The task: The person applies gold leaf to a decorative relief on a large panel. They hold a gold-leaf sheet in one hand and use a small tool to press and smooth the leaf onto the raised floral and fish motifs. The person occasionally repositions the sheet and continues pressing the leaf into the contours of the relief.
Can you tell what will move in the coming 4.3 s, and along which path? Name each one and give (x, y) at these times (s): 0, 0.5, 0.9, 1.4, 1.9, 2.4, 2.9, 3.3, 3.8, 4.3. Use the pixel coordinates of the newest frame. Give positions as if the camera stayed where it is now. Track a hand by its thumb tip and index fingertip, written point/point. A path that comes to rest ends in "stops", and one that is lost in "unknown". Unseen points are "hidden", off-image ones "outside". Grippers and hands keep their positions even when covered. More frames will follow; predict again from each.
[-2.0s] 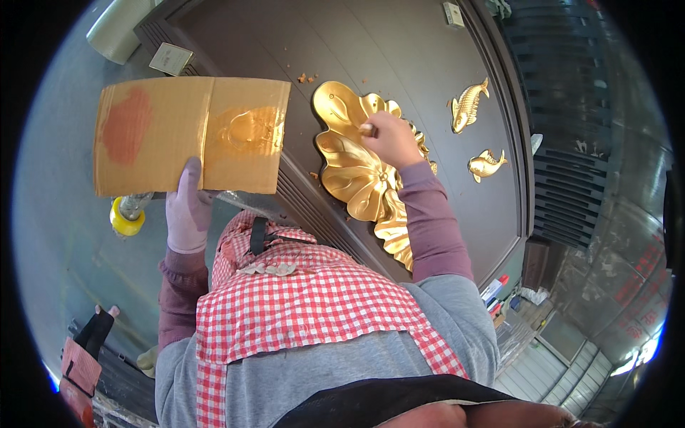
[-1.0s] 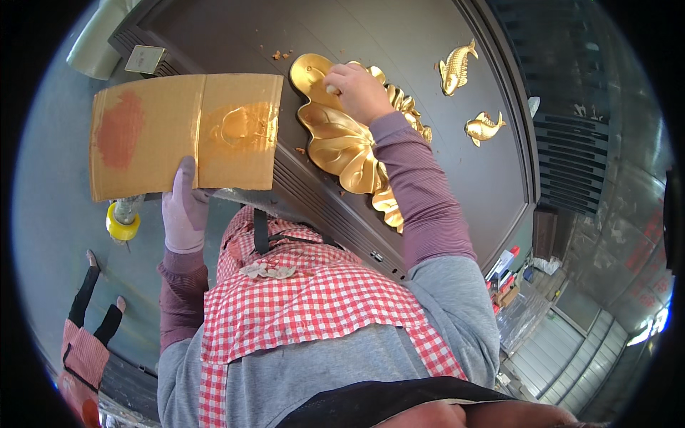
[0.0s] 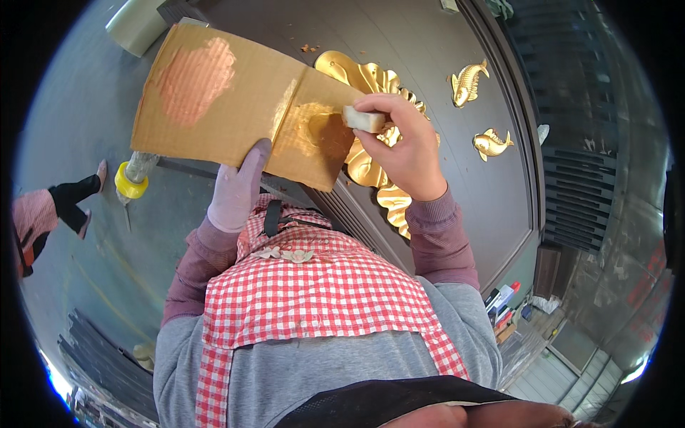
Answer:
cardboard palette with gold and copper paint patches: (250, 104) (255, 97) (221, 108) (222, 110) (219, 114) (214, 113) (215, 111) (220, 105) (223, 99) (224, 96)
small white sponge applicator: (364, 120) (404, 102) (361, 82) (369, 85) (377, 115) (378, 124) (386, 138) (393, 127) (402, 111) (384, 108)
left hand: (255, 163)/(265, 141) (261, 156)/(270, 136) (230, 149)/(228, 128) (225, 159)/(228, 130) (233, 162)/(222, 134) (218, 156)/(217, 129) (226, 153)/(215, 125) (225, 144)/(222, 125) (226, 134)/(222, 117) (233, 136)/(221, 113)
right hand: (361, 128)/(360, 107) (395, 110)/(401, 91) (363, 85)/(358, 77) (369, 89)/(365, 84) (380, 113)/(376, 111) (381, 121)/(376, 120) (388, 136)/(384, 133) (389, 130)/(390, 119) (396, 115)/(398, 105) (386, 105)/(380, 100)

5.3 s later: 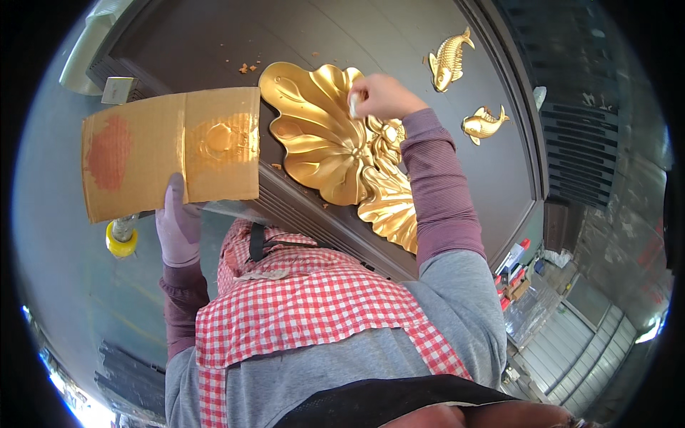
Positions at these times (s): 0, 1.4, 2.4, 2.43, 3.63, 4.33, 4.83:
cardboard palette with gold and copper paint patches: (171, 150) (223, 126) (207, 133) (203, 133) (199, 134) stops
small white sponge applicator: (355, 103) (389, 123) (397, 104) (393, 99) (389, 88) (389, 83) (372, 120)
left hand: (194, 190)/(180, 169) (224, 188)/(228, 156) (215, 186)/(215, 157) (214, 184)/(212, 156) (207, 183)/(202, 161) (211, 184)/(205, 158) (208, 181)/(197, 155)
right hand: (355, 102)/(351, 96) (383, 139)/(384, 110) (391, 108)/(399, 96) (386, 104)/(395, 92) (376, 97)/(381, 89) (382, 86)/(390, 80) (368, 125)/(372, 120)

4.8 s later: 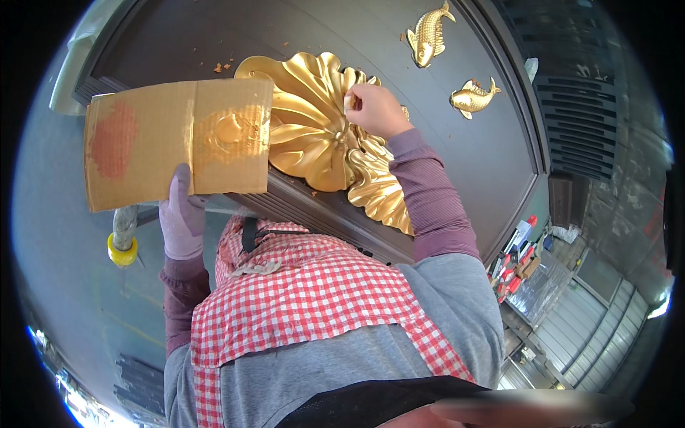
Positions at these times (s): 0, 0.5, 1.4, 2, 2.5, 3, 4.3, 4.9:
cardboard palette with gold and copper paint patches: (178, 140) (175, 145) (167, 155) (178, 142) (183, 138) (218, 120) (164, 150) (166, 147)
small white sponge applicator: (351, 103) (341, 111) (389, 95) (363, 102) (365, 88) (386, 97) (312, 55) (299, 61)
left hand: (193, 183)/(181, 160) (193, 194)/(179, 167) (189, 199)/(178, 176) (178, 181)/(186, 166) (198, 189)/(189, 164) (220, 186)/(226, 152) (182, 197)/(174, 169) (183, 189)/(173, 162)
right hand: (347, 109)/(351, 103) (340, 117)/(344, 110) (381, 98)/(388, 91) (359, 106)/(363, 98) (360, 90)/(367, 82) (381, 104)/(385, 88) (310, 63)/(309, 51) (299, 68)/(294, 56)

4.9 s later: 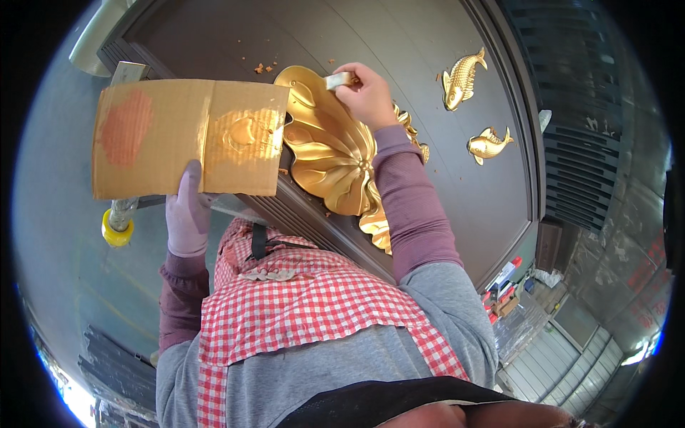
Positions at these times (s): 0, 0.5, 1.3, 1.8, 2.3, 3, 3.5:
cardboard palette with gold and copper paint patches: (190, 137) (188, 138) (181, 133) (172, 141) (178, 136) (162, 163) (169, 170)
small white sponge applicator: (340, 80) (357, 91) (354, 90) (361, 115) (364, 126) (371, 148) (393, 156)
left hand: (200, 185)/(196, 155) (196, 187)/(194, 157) (191, 181)/(186, 159) (167, 171)/(178, 154) (169, 169)/(179, 148) (158, 197)/(167, 178) (161, 205)/(175, 181)
right hand: (339, 87)/(336, 74) (355, 89)/(355, 79) (352, 98)/(349, 90) (361, 115)/(355, 107) (366, 130)/(358, 126) (375, 150)/(373, 145) (396, 160)/(392, 155)

